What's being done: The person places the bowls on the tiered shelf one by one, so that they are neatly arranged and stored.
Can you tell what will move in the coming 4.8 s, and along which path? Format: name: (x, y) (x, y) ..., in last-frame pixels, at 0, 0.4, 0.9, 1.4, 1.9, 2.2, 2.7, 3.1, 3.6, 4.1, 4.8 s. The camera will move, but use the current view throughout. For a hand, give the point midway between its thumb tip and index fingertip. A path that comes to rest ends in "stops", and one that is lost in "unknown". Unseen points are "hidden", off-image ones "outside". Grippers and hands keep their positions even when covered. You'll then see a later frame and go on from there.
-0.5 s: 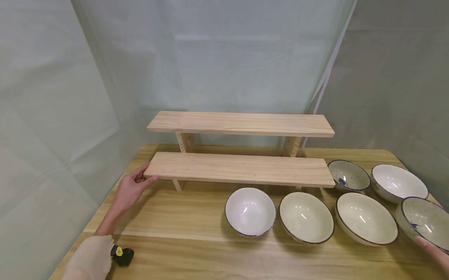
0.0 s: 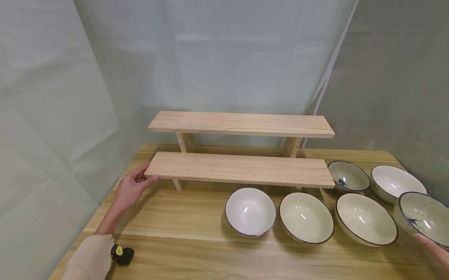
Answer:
speckled gray bowl with blue rim: hidden hidden (396, 198) (370, 186) (347, 177) (337, 173) (320, 164) (306, 159) (294, 153) (285, 148) (275, 141)

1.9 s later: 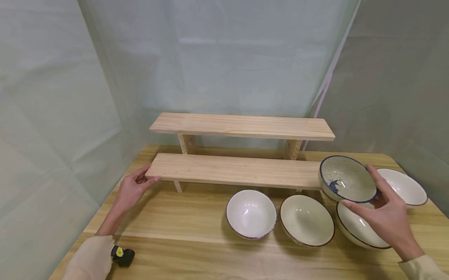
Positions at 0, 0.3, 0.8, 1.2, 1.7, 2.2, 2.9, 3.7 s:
speckled gray bowl with blue rim: (347, 180) (338, 176) (321, 166) (307, 162) (294, 155) (285, 150) (276, 144) hidden
right hand: (352, 184) (340, 180) (323, 170) (309, 165) (296, 157) (286, 152) (277, 145) unknown

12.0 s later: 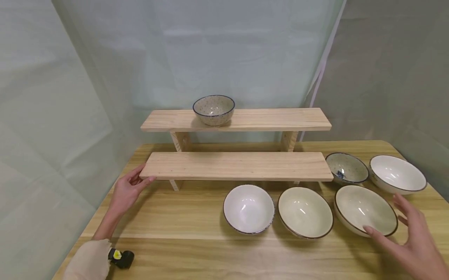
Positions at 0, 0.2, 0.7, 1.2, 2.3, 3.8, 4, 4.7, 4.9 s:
cream bowl with brown rim: (366, 211) (366, 211) (366, 211) (365, 211) (365, 211) (368, 207) (369, 205) (364, 191) (359, 187)
right hand: (374, 211) (375, 212) (374, 213) (372, 214) (371, 213) (377, 213) (377, 211) (371, 198) (366, 193)

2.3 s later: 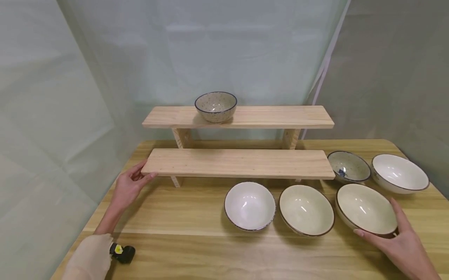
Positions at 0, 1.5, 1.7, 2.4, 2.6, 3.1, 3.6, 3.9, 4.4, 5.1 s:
cream bowl with brown rim: (366, 210) (370, 206) (371, 204) (367, 190) (362, 186) (347, 176) (337, 170) (331, 165) (321, 157) (308, 145)
right hand: (372, 212) (379, 212) (378, 210) (373, 197) (368, 192) (354, 182) (343, 175) (336, 171) (326, 163) (314, 148)

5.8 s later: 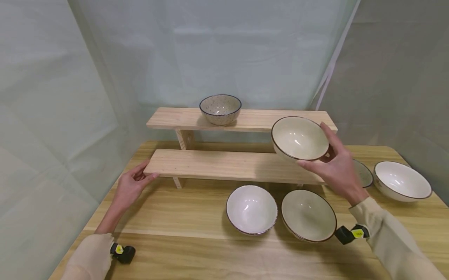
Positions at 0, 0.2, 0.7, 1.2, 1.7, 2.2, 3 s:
cream bowl with brown rim: (300, 140) (296, 138) (289, 132) (284, 125) (280, 120) (275, 117) hidden
right hand: (304, 142) (301, 140) (293, 133) (288, 126) (284, 121) (278, 117) unknown

